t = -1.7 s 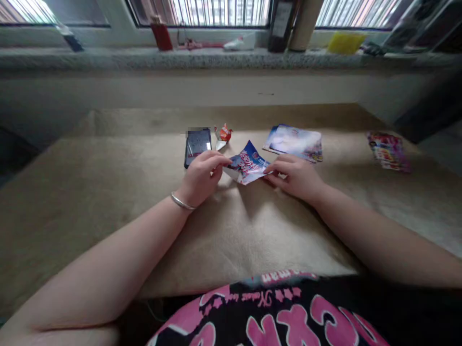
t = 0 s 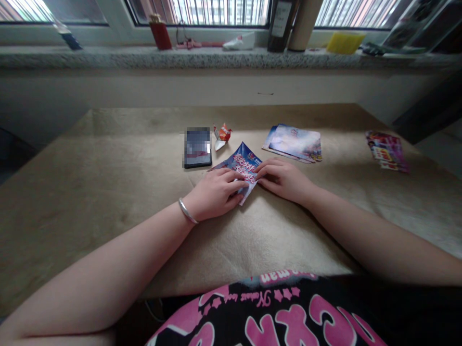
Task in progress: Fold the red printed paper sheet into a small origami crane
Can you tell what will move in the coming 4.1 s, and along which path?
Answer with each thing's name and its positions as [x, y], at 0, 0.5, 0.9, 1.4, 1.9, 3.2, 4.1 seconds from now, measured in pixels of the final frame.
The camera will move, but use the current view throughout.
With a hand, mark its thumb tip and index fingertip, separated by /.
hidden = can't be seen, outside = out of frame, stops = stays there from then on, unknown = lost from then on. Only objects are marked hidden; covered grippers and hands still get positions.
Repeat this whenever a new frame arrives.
left hand: [244, 197]/[250, 187] [247, 200]/[252, 187] [242, 195]/[254, 188] [242, 195]/[254, 188] [244, 195]/[253, 187] [241, 194]/[248, 156] [242, 192]/[256, 164]
right hand: [259, 180]/[257, 182] [261, 171]/[259, 172] [263, 168]/[262, 169] [260, 170]/[263, 169] [259, 168]/[261, 168] [257, 174]/[263, 177] [257, 173]/[261, 172]

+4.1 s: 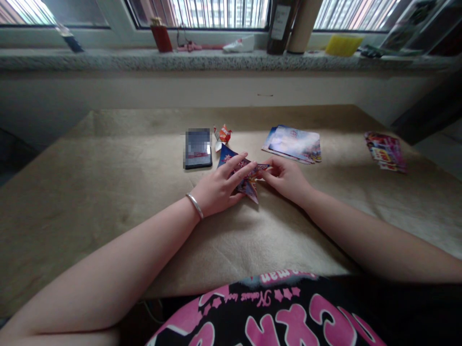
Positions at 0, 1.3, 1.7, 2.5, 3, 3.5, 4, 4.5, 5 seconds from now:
red and blue printed paper sheet: [245, 174] [250, 173] [246, 174] [242, 165] [246, 168] [252, 163] [252, 169] stops
left hand: [242, 192]/[256, 164] [242, 178]/[241, 178] [239, 173]/[240, 174] [253, 183]/[252, 183] [249, 181]/[250, 180] [243, 173]/[243, 170] stops
right hand: [257, 174]/[261, 172] [258, 179]/[256, 180] [256, 185]/[253, 180] [256, 182]/[254, 180] [260, 176]/[257, 173] [263, 173]/[262, 172] [265, 173]/[263, 173] [267, 171]/[267, 173] [266, 171]/[267, 174]

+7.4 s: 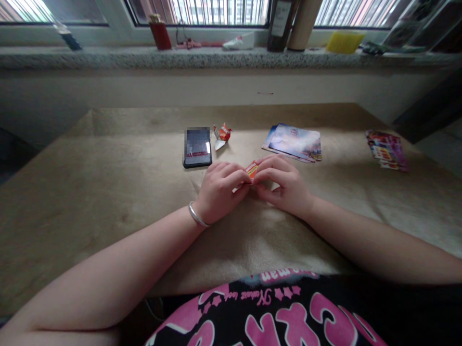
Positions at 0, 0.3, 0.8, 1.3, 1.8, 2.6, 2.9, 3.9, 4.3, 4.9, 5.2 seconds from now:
red and blue printed paper sheet: [251, 171] [249, 174] [251, 173] [250, 174] [250, 174] [250, 170] [247, 162] [244, 172] [245, 177] stops
left hand: [249, 183]/[247, 184] [248, 183]/[244, 189] [248, 183]/[242, 189] [249, 182]/[240, 187] [248, 182]/[239, 185] [233, 169]/[234, 171] [231, 166]/[232, 171] [226, 179]/[230, 179] [242, 189]/[234, 189] [243, 200]/[254, 188] [247, 205]/[258, 192]
right hand: [257, 185]/[255, 187] [255, 186]/[254, 188] [260, 182]/[259, 183] [263, 179]/[261, 180] [264, 179]/[261, 179] [266, 176]/[264, 176] [264, 177]/[262, 177] [263, 182]/[260, 180] [265, 191]/[259, 193] [264, 186]/[259, 185] [264, 179]/[261, 180]

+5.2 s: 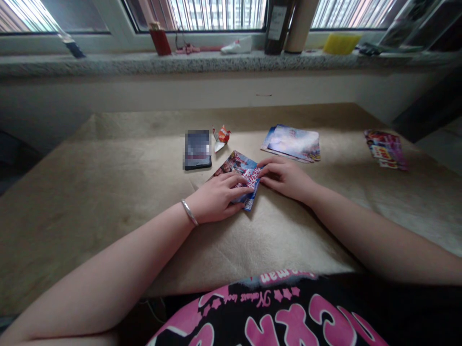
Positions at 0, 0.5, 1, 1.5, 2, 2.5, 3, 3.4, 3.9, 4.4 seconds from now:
left hand: [245, 205]/[255, 192] [244, 206]/[252, 191] [245, 203]/[254, 190] [242, 198]/[253, 189] [244, 198]/[253, 188] [242, 198]/[249, 168] [244, 218]/[248, 163] [246, 214]/[252, 163] [240, 197]/[243, 158] [237, 194]/[238, 154]
right hand: [262, 179]/[259, 180] [260, 174]/[262, 173] [263, 168]/[261, 170] [264, 169]/[262, 163] [258, 170]/[263, 164] [258, 178]/[260, 165] [256, 180]/[257, 169] [258, 168]/[261, 162] [247, 172]/[248, 170] [251, 167]/[252, 170]

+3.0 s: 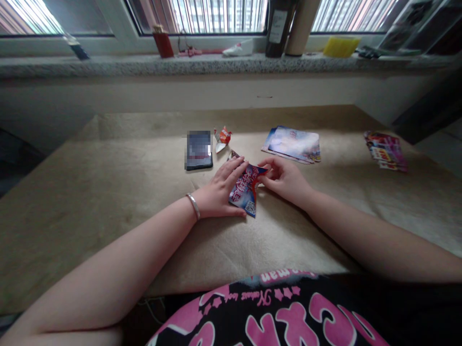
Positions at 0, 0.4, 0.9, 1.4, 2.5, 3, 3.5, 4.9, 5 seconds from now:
red and blue printed paper sheet: [245, 184] [247, 174] [243, 175] [242, 174] [242, 173] [241, 173] [242, 171] [248, 167] [248, 167]
left hand: [245, 218]/[249, 163] [246, 213]/[253, 163] [241, 197]/[244, 158] [238, 193]/[240, 155] [243, 186]/[242, 166] [247, 186]/[244, 168] [244, 177]/[244, 170] stops
right hand: [257, 180]/[258, 170] [258, 168]/[262, 163] [248, 173]/[249, 171] [252, 168]/[253, 171] [254, 170]/[252, 170] [251, 178]/[246, 170] [253, 175]/[248, 170] [257, 171]/[255, 168] [257, 171]/[255, 170]

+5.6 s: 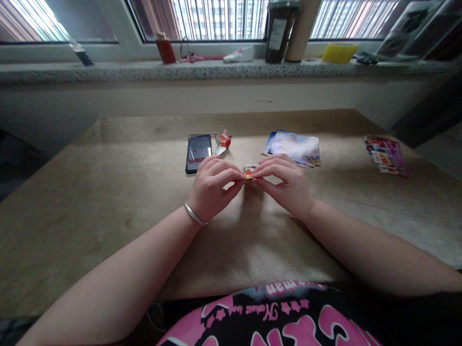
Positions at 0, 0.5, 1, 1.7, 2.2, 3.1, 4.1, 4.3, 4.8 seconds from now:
left hand: [245, 181]/[243, 181] [245, 179]/[242, 181] [246, 182]/[245, 180] [244, 183]/[244, 186] [242, 180]/[239, 183] [242, 180]/[240, 179] [233, 178]/[234, 184] [229, 179]/[235, 186] [234, 182]/[241, 173]
right hand: [254, 180]/[254, 181] [260, 178]/[258, 181] [255, 181]/[253, 181] [252, 183]/[250, 183] [254, 180]/[251, 181] [257, 177]/[256, 179] [257, 179]/[251, 163] [259, 176]/[252, 165] [259, 179]/[252, 173]

